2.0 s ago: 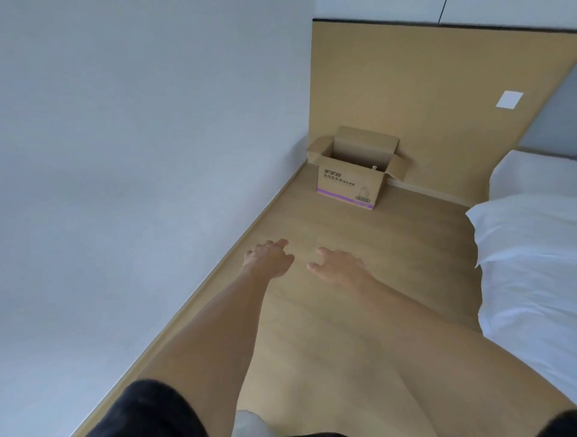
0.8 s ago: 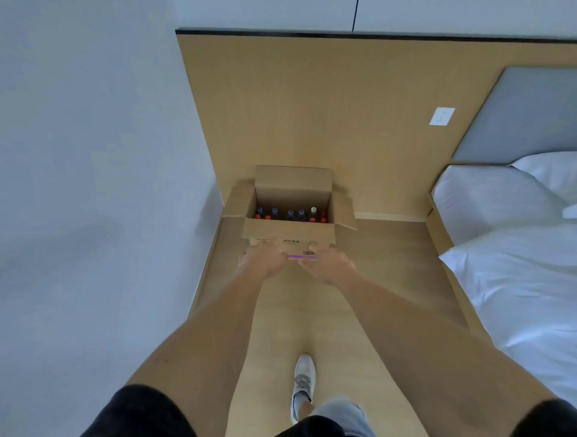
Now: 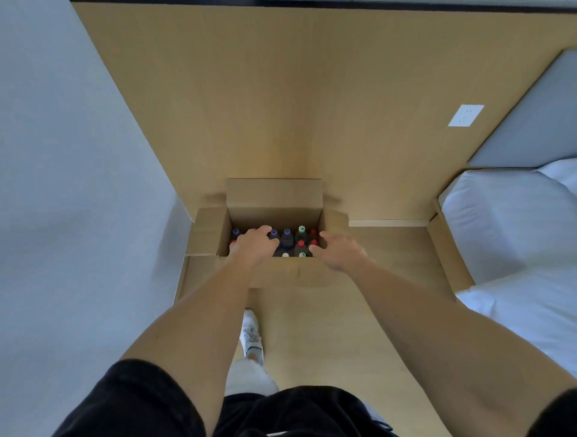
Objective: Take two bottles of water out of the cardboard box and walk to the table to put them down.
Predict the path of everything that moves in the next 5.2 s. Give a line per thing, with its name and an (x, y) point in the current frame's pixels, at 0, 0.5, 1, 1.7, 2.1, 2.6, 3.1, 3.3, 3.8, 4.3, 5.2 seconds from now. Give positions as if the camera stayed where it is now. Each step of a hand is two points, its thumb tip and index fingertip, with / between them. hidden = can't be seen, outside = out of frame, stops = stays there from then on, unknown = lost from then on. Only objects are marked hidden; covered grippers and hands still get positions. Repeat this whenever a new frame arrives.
white-capped water bottle with red and white label: hidden (267, 253) (267, 253) (270, 258) (269, 252) (270, 252) (268, 208) (267, 186) (263, 137) (269, 105) (337, 124)
white-capped water bottle with red and white label: (285, 255) (285, 255) (285, 255) (284, 258) (282, 253) (281, 253) (283, 213) (284, 187) (284, 139) (295, 118) (360, 149)
left hand: (273, 240)/(269, 230) (265, 187)/(263, 182) (264, 224)/(263, 222) (272, 263)/(270, 252) (273, 252)/(268, 246) (274, 253)/(267, 245) (270, 204)/(269, 205) (272, 187)/(269, 184) (272, 141)/(270, 141) (276, 108)/(280, 110) (345, 128)/(349, 134)
right hand: (311, 245)/(322, 233) (281, 194)/(291, 190) (285, 223)/(288, 221) (286, 261)/(284, 255) (279, 253)/(281, 247) (277, 254)/(282, 247) (281, 210)/(280, 208) (281, 179)/(279, 184) (278, 142)/(279, 135) (290, 108)/(293, 114) (358, 140)/(358, 145)

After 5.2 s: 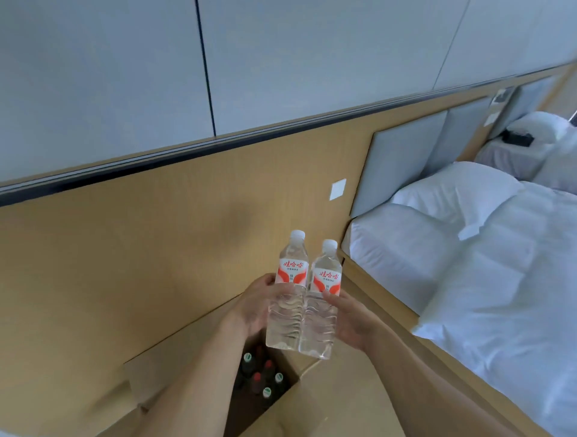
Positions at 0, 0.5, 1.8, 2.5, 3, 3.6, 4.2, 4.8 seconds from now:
white-capped water bottle with red and white label: (289, 292) (506, 325) hidden hidden hidden hidden hidden hidden
white-capped water bottle with red and white label: (322, 301) (556, 351) hidden hidden hidden hidden hidden hidden
left hand: (299, 291)/(294, 283) (522, 326)/(505, 312) unknown
right hand: (316, 293)/(308, 288) (550, 361)/(532, 330) unknown

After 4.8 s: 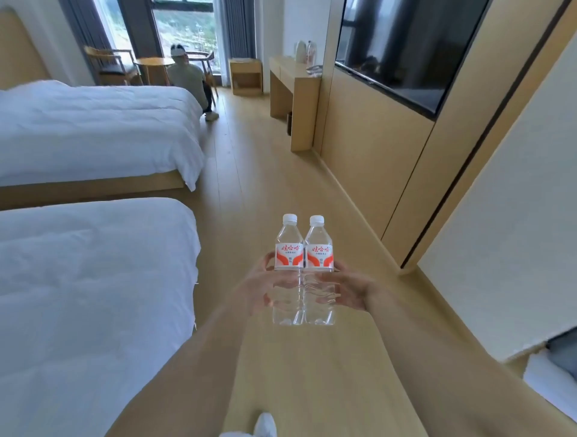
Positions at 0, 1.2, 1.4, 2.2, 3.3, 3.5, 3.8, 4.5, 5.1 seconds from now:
white-capped water bottle with red and white label: (288, 270) (271, 125) (267, 120) (253, 98) (236, 74) (236, 70) (239, 68) (248, 58) (270, 52)
white-capped water bottle with red and white label: (318, 271) (286, 126) (282, 121) (264, 98) (245, 75) (244, 71) (246, 70) (255, 61) (275, 55)
left hand: (303, 284)/(291, 257) (276, 126)/(270, 120) (272, 122)/(267, 116) (255, 98)/(253, 97) (238, 73)/(237, 73) (238, 69)/(237, 69) (240, 68)/(240, 68) (250, 57)/(250, 57) (270, 50)/(274, 51)
right hand: (315, 285)/(312, 267) (283, 127)/(282, 127) (279, 120)/(278, 122) (261, 98)/(262, 99) (242, 74)/(244, 75) (241, 70)/(244, 72) (243, 70)/(246, 72) (253, 60)/(255, 61) (272, 54)/(276, 56)

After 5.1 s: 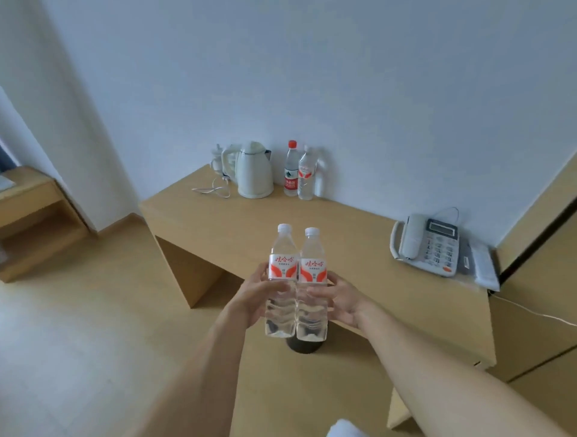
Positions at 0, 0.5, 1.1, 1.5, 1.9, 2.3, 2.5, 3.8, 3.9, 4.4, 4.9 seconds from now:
white-capped water bottle with red and white label: (282, 282) (282, 213) (292, 186) (288, 179) (297, 179) (310, 184) (313, 184) (316, 177) (318, 176) (321, 172) (319, 169)
white-capped water bottle with red and white label: (312, 286) (304, 215) (309, 187) (304, 179) (310, 175) (325, 183) (330, 187) (327, 180) (327, 179) (328, 177) (334, 169)
left hand: (294, 287)/(285, 266) (287, 218)/(287, 203) (295, 190)/(298, 175) (287, 184)/(291, 171) (296, 184)/(299, 170) (307, 192)/(313, 177) (308, 193)/(317, 176) (321, 172)/(326, 157) (323, 168)/(328, 153) (323, 165)/(330, 150) (319, 153)/(322, 151)
right hand: (304, 295)/(308, 278) (296, 220)/(304, 214) (300, 195)/(312, 187) (294, 192)/(308, 183) (299, 186)/(315, 183) (317, 197)/(331, 186) (322, 203)/(334, 188) (325, 186)/(338, 171) (325, 185)/(337, 172) (329, 185)/(338, 173) (336, 173)/(345, 162)

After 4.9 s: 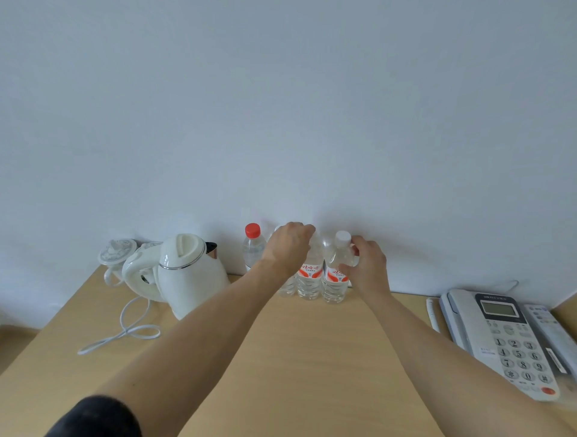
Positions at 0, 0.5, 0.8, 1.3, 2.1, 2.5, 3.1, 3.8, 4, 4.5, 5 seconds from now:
white-capped water bottle with red and white label: (337, 268) (337, 269) (335, 269) (334, 280) (334, 280) (334, 280) hidden hidden hidden hidden hidden
left hand: (302, 242)/(305, 235) (287, 241)/(304, 236) (289, 250)/(307, 232) (295, 265)/(313, 234) (353, 254)/(349, 241) (534, 350)/(515, 324) unknown
right hand: (338, 268)/(346, 246) (336, 265)/(348, 243) (339, 271)/(350, 241) (344, 288)/(352, 246) (397, 300)/(412, 280) outside unknown

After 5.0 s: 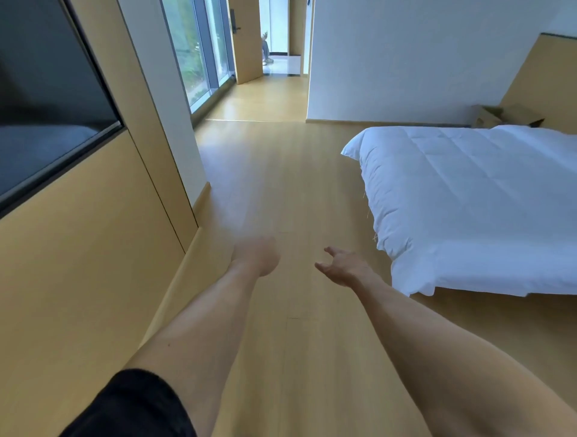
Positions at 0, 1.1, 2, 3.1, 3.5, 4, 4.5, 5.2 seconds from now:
left hand: (274, 251)/(271, 240) (288, 145)/(288, 142) (306, 109)/(306, 108) (307, 77)/(307, 77) (318, 71)/(318, 71) (334, 67)/(336, 67) (347, 67)/(350, 69) (381, 61)/(384, 62)
right hand: (317, 261)/(327, 246) (306, 143)/(314, 144) (322, 112)/(327, 113) (317, 80)/(321, 83) (324, 73)/(328, 76) (339, 69)/(344, 71) (353, 70)/(358, 73) (385, 66)/(390, 69)

